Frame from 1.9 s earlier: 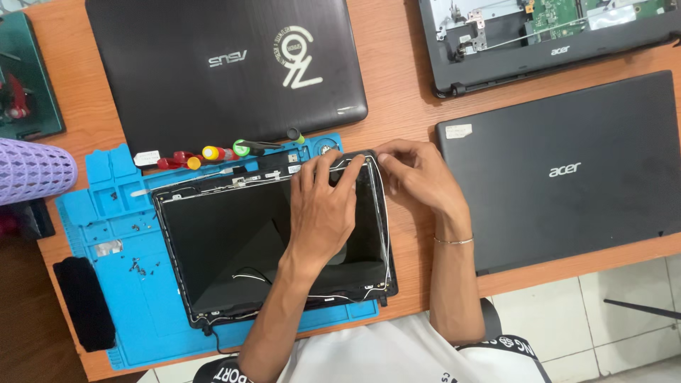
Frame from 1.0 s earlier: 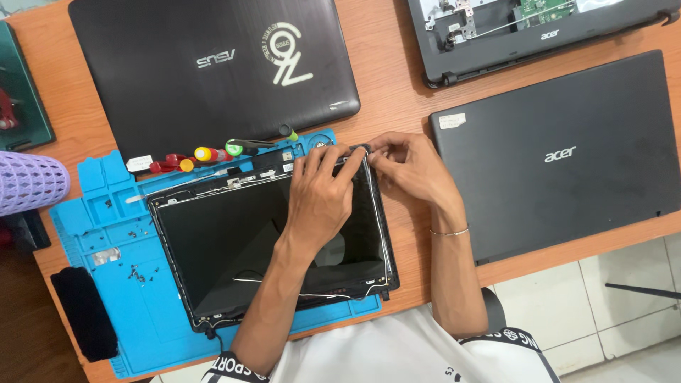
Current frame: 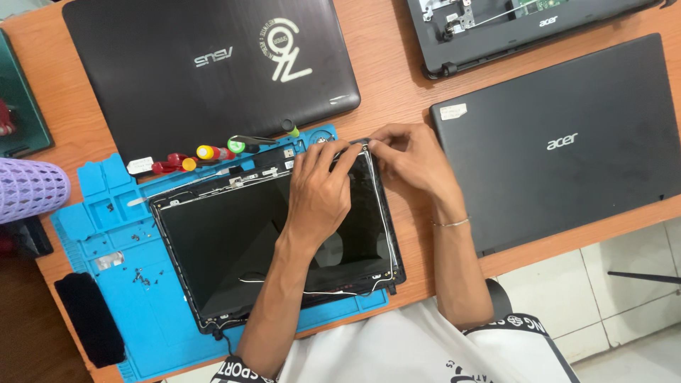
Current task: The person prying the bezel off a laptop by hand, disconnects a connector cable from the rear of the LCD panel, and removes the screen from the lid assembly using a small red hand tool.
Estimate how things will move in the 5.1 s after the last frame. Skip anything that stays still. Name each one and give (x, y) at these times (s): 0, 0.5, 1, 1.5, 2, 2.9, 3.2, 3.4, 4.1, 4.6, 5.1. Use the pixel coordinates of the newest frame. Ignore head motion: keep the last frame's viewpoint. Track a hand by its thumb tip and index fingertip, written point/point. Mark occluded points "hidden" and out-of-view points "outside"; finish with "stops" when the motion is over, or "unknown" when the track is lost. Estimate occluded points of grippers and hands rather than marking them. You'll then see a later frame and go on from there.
thin white antenna wire: (385, 228) (384, 227) (385, 229) (390, 232) (392, 236) (389, 249) (389, 253) (390, 253) (392, 242) (390, 246) (389, 247)
left hand: (344, 173)/(356, 144) (343, 175)/(358, 145) (343, 177)/(361, 144) (343, 177)/(362, 145) (346, 178)/(365, 149) (344, 175)/(363, 149) (344, 177)/(363, 153) (345, 176)/(363, 152) (344, 182)/(364, 159) stops
right hand: (372, 144)/(370, 146) (372, 173)/(373, 160) (372, 198)/(382, 179) (389, 205)/(388, 199) (387, 202)/(388, 185) (380, 201)/(374, 166) (380, 198)/(373, 165) (383, 200)/(379, 165) (393, 191)/(389, 164) (390, 192)/(386, 168) (387, 197)/(381, 174)

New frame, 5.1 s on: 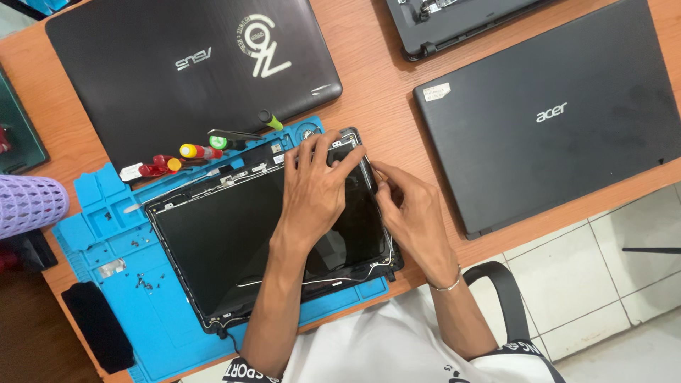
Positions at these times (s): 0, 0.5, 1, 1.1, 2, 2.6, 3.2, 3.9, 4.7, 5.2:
left hand: (337, 171)/(360, 149) (338, 171)/(363, 158) (338, 174)/(362, 157) (340, 178)/(363, 158) (343, 173)/(364, 162) (341, 173)/(362, 161) (336, 173)/(353, 141) (340, 168)/(353, 138) (345, 185)/(365, 169) (344, 186)/(366, 170)
right hand: (383, 185)/(376, 163) (376, 191)/(371, 167) (378, 189)/(370, 168) (379, 190)/(370, 168) (374, 194)/(373, 177) (382, 192)/(371, 169) (384, 191)/(380, 173) (379, 194)/(376, 176) (378, 200)/(375, 181) (384, 204)/(377, 179)

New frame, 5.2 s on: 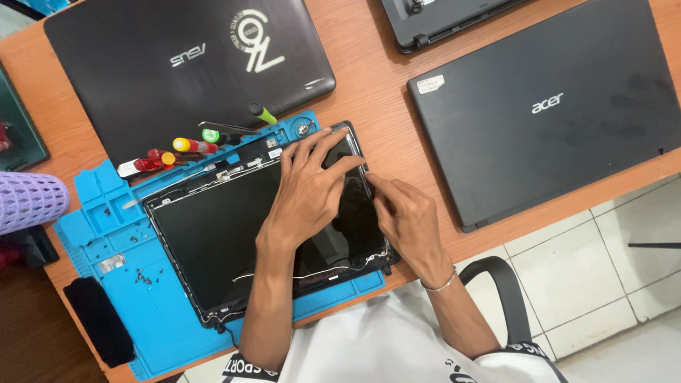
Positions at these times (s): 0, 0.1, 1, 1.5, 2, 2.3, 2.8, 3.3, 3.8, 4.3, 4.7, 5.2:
thin white antenna wire: (383, 234) (384, 234) (383, 229) (382, 230) (382, 229) (382, 231) (379, 224) (376, 212) (376, 208) (378, 212) stops
left hand: (338, 179)/(359, 163) (337, 184)/(359, 169) (328, 167)/(336, 130) (331, 167)/(340, 130) (339, 192)/(364, 176) (340, 192)/(365, 179) (340, 192)/(366, 182) (339, 193)/(366, 185) (343, 193)/(367, 181) (346, 192)/(368, 187) (341, 199)/(368, 181) (344, 200)/(368, 187)
right hand: (378, 196)/(371, 172) (379, 195)/(371, 174) (380, 192)/(377, 177) (379, 199)/(376, 185) (380, 201)/(375, 186) (378, 207)/(372, 189) (375, 207)/(370, 185) (377, 214)/(373, 194) (378, 216)/(370, 191) (379, 220)/(370, 191) (382, 220)/(370, 193) (379, 227)/(373, 202)

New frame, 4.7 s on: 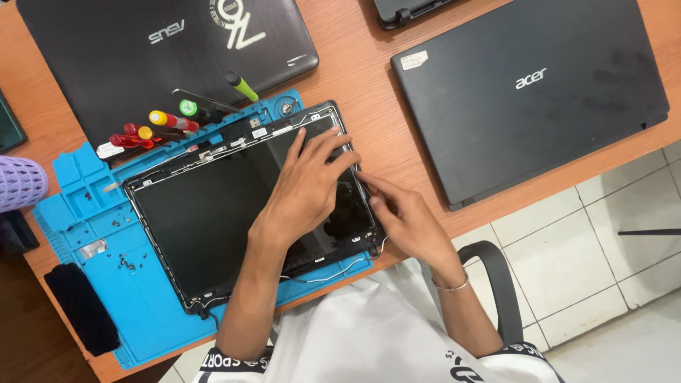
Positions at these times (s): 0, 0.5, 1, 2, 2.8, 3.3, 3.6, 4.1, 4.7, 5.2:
thin white antenna wire: (367, 193) (368, 194) (374, 196) (370, 196) (370, 194) (374, 191) (365, 186) (362, 182) (360, 173) (358, 173)
left hand: (328, 178)/(354, 158) (331, 180)/(355, 166) (338, 183)/(357, 178) (341, 177)/(357, 171) (326, 173)/(351, 154) (324, 172)/(340, 140) (325, 166)/(335, 130) (322, 166)/(339, 131) (327, 140)/(327, 105) (296, 143)/(291, 108)
right hand: (370, 198)/(358, 172) (367, 206)/(361, 181) (378, 205)/(370, 186) (368, 202)/(363, 181) (377, 197)/(370, 182) (373, 195)/(370, 172) (369, 191)/(364, 160) (366, 187)/(360, 153) (355, 174)/(351, 141) (360, 178)/(357, 149)

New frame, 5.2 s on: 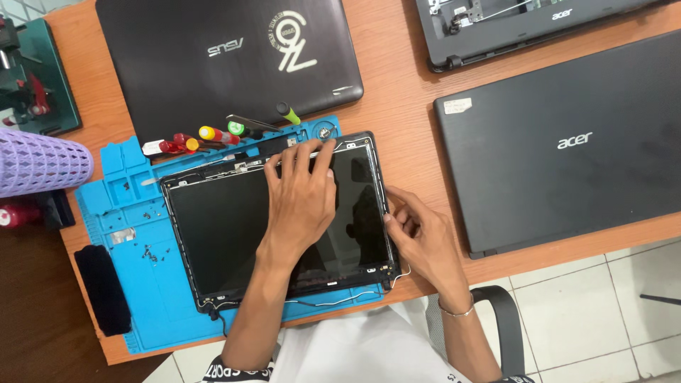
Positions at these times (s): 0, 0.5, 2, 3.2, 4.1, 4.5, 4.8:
thin white antenna wire: (385, 213) (392, 230) (392, 242) (392, 250) (399, 254) (399, 260) (400, 261)
left hand: (330, 176)/(331, 142) (347, 198)/(355, 161) (374, 234)/(389, 229) (372, 237)/(382, 238) (369, 246)/(389, 239) (372, 248)/(393, 244) (372, 252)/(394, 245)
right hand: (387, 217)/(387, 188) (394, 236)/(393, 217) (398, 265)/(392, 241) (397, 271)/(394, 248) (405, 268)/(403, 253) (402, 270)/(401, 257) (401, 272)/(401, 256)

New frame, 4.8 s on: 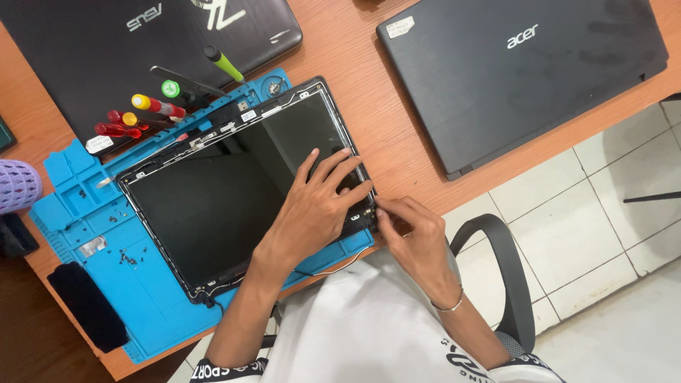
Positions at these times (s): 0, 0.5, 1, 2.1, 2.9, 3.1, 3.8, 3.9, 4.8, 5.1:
thin white antenna wire: (375, 198) (374, 200) (378, 203) (385, 214) (386, 223) (387, 222) (384, 221) stops
left hand: (346, 195)/(366, 183) (348, 199)/(370, 190) (352, 200)/(372, 194) (355, 212)/(375, 202) (367, 229)/(374, 211) (381, 257)/(372, 244) (386, 249)/(383, 240) (386, 247)/(379, 239) (372, 240)/(370, 235) (375, 241)/(368, 235)
right hand: (378, 208)/(375, 193) (374, 216)/(372, 196) (379, 216)/(377, 199) (390, 218)/(389, 207) (398, 228)/(396, 221) (403, 216)/(401, 205) (393, 216)/(393, 210) (393, 216)/(392, 210) (395, 217)/(390, 212) (399, 218)/(388, 213)

